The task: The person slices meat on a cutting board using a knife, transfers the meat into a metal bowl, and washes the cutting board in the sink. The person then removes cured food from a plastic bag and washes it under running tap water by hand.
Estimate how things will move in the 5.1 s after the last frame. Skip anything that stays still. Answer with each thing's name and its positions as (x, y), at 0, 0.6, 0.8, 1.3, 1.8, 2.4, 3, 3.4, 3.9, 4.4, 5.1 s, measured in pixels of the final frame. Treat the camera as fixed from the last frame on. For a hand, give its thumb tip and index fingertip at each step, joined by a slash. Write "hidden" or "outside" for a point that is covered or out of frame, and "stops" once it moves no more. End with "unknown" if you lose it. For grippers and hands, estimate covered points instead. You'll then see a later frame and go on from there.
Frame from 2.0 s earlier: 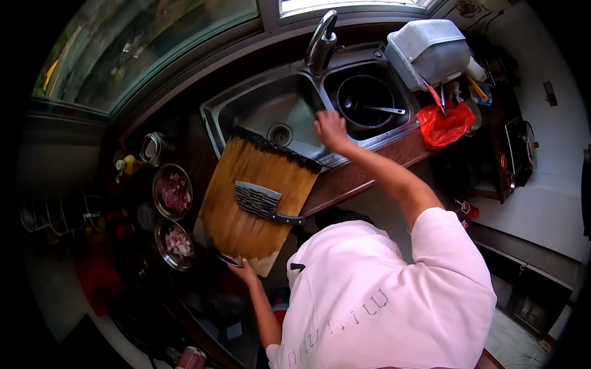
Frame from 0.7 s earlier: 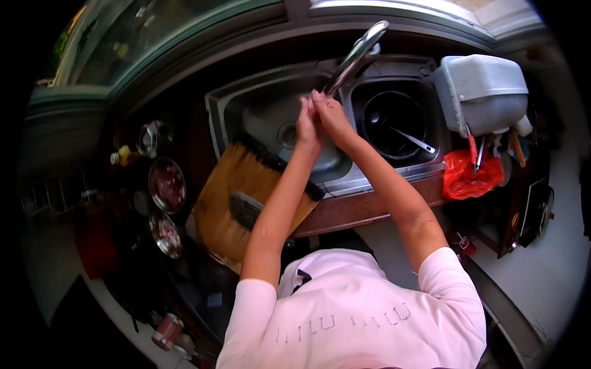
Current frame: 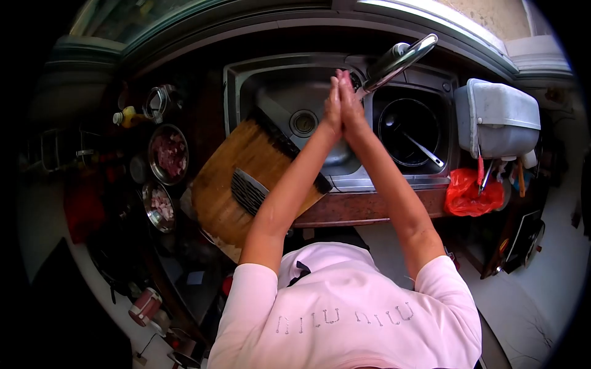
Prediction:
wooden cutting board: (249, 184) (249, 184) (249, 184) (256, 180) (262, 178) (269, 180) (330, 148) (330, 134) (338, 134) stops
cleaver with black handle: (250, 193) (250, 193) (250, 193) (264, 192) (341, 110) (323, 111) (401, 142) (376, 121) (321, 157) (330, 122) (339, 109)
left hand: (334, 80)/(344, 78) (288, 146)/(285, 135) (241, 194)/(226, 184) (220, 234)/(216, 229) (233, 237)/(236, 229) (237, 234)/(240, 230) (266, 166)/(271, 166) (275, 140)/(276, 146) (275, 143)/(278, 147) (265, 145)/(275, 147) (265, 147)/(275, 149)
right hand: (343, 78)/(341, 72) (320, 128)/(332, 127) (295, 169)/(298, 167) (278, 221)/(282, 211) (351, 132)/(361, 128) (329, 142)/(330, 134) (409, 159)/(412, 154) (385, 143)/(383, 148) (345, 170)/(350, 166) (349, 139)/(358, 133) (354, 129)/(360, 123)

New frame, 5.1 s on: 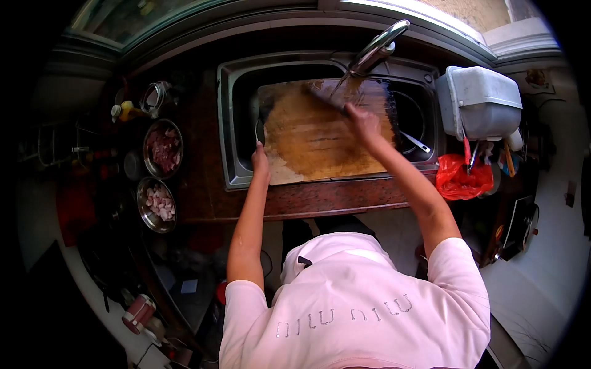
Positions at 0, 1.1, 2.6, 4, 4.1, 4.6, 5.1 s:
wooden cutting board: (326, 130) (325, 134) (243, 208) (261, 203) stops
cleaver with black handle: (327, 101) (335, 95) (281, 137) (249, 200) stops
clear plastic bag: hidden hidden hidden (492, 155) (490, 150) (498, 161) (481, 197)
left hand: (257, 141)/(266, 144) (274, 144)/(271, 146) (213, 254)/(221, 245) (350, 206)/(350, 199) (375, 201)/(378, 195) (399, 200)/(404, 198) (438, 210)/(439, 205)
right hand: (342, 117)/(348, 111) (351, 110)/(353, 118) (298, 163)/(297, 149) (490, 161)/(491, 163) (490, 152)/(493, 155) (504, 157)/(507, 158) (485, 194)/(487, 193)

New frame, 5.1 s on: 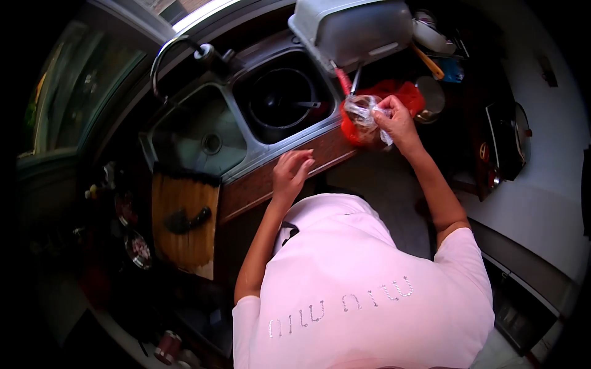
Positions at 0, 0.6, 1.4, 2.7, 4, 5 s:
clear plastic bag: (367, 118) (279, 157) (287, 163) (285, 163) (300, 163) (290, 165)
left hand: (311, 162)/(310, 156) (292, 171)/(285, 159) (300, 173)/(296, 161) (299, 175)/(295, 176) (300, 169)/(291, 156) (283, 169)/(283, 167)
right hand: (373, 113)/(378, 109) (287, 155)/(291, 152) (304, 177)/(303, 167) (301, 168)/(301, 165) (309, 145)/(308, 145) (302, 151)/(304, 150)

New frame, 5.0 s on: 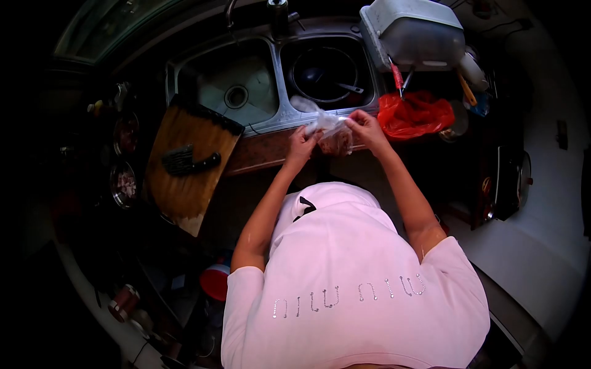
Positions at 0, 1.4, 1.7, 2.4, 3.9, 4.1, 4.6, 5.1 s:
clear plastic bag: (330, 131) (320, 135) (310, 137) (317, 127) (316, 131) (309, 138) (310, 127) (311, 137)
brown strip of cured food: hidden hidden hidden hidden (320, 134) (314, 134) (311, 106) (288, 79)
left hand: (320, 133)/(320, 132) (297, 143)/(299, 130) (293, 136)/(296, 126) (292, 130)/(297, 121) (298, 135)/(305, 136) (285, 133)/(293, 133) (295, 136)/(297, 136) (305, 163)/(303, 152)
right hand: (346, 122)/(347, 121) (346, 135)/(348, 121) (316, 148)/(311, 138) (312, 146)/(317, 140) (331, 136)/(330, 133) (332, 135)/(329, 127) (331, 114)/(323, 104) (296, 84)/(294, 72)

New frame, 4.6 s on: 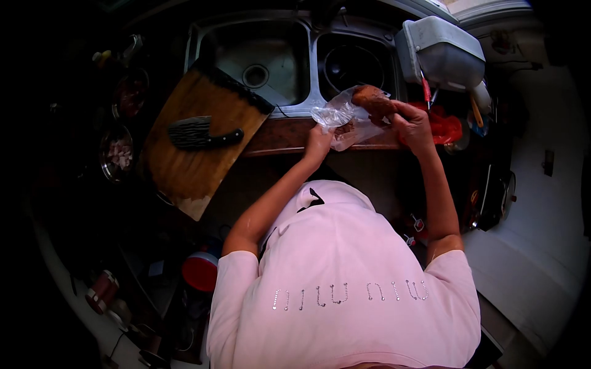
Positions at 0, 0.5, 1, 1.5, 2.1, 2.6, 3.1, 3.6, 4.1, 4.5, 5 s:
clear plastic bag: (349, 120) (347, 129) (344, 122) (329, 122) stops
brown strip of cured food: (373, 101) (369, 71) (313, 45) (283, 18) (282, 24) (276, 36) (271, 26) (265, 29) (290, 31) (292, 35) (292, 50)
left hand: (334, 125)/(334, 126) (339, 154)/(337, 143) (346, 132)/(340, 136) (307, 136)/(302, 125) (285, 18)/(290, 20) (277, 30)/(280, 32) (270, 22)/(276, 20) (272, 22)/(285, 24) (286, 23)/(295, 29) (297, 29)/(300, 31) (275, 33)/(288, 37)
right hand: (391, 113)/(384, 102) (381, 79)/(372, 67) (318, 43)/(313, 42) (287, 17)/(280, 18) (290, 36)/(287, 36) (285, 14)/(281, 19) (280, 27)/(285, 26) (279, 25)/(276, 34) (295, 39)/(301, 51) (298, 44)/(301, 51) (303, 48)/(307, 56)

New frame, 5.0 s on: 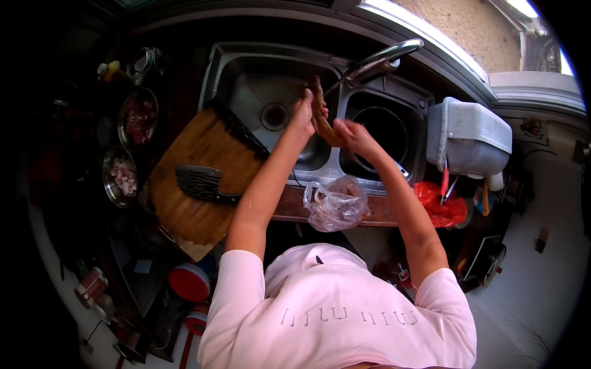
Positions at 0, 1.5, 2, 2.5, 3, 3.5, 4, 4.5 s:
brown strip of cured food: (321, 118) (323, 95) (315, 100) (316, 119) (312, 117) (317, 115) (325, 87) (324, 113)
left hand: (306, 88)/(320, 96) (325, 101)/(321, 88) (319, 109)/(311, 93) (317, 107)/(321, 100) (313, 113)/(319, 104) (317, 97)/(325, 101) (307, 110)/(298, 106) (302, 93)/(308, 94)
right hand: (335, 124)/(335, 130) (317, 81)/(319, 82) (312, 87)/(315, 89) (304, 93)/(309, 86) (306, 98)/(306, 94) (307, 85)/(309, 89) (335, 62)/(331, 67) (343, 108)/(340, 113)

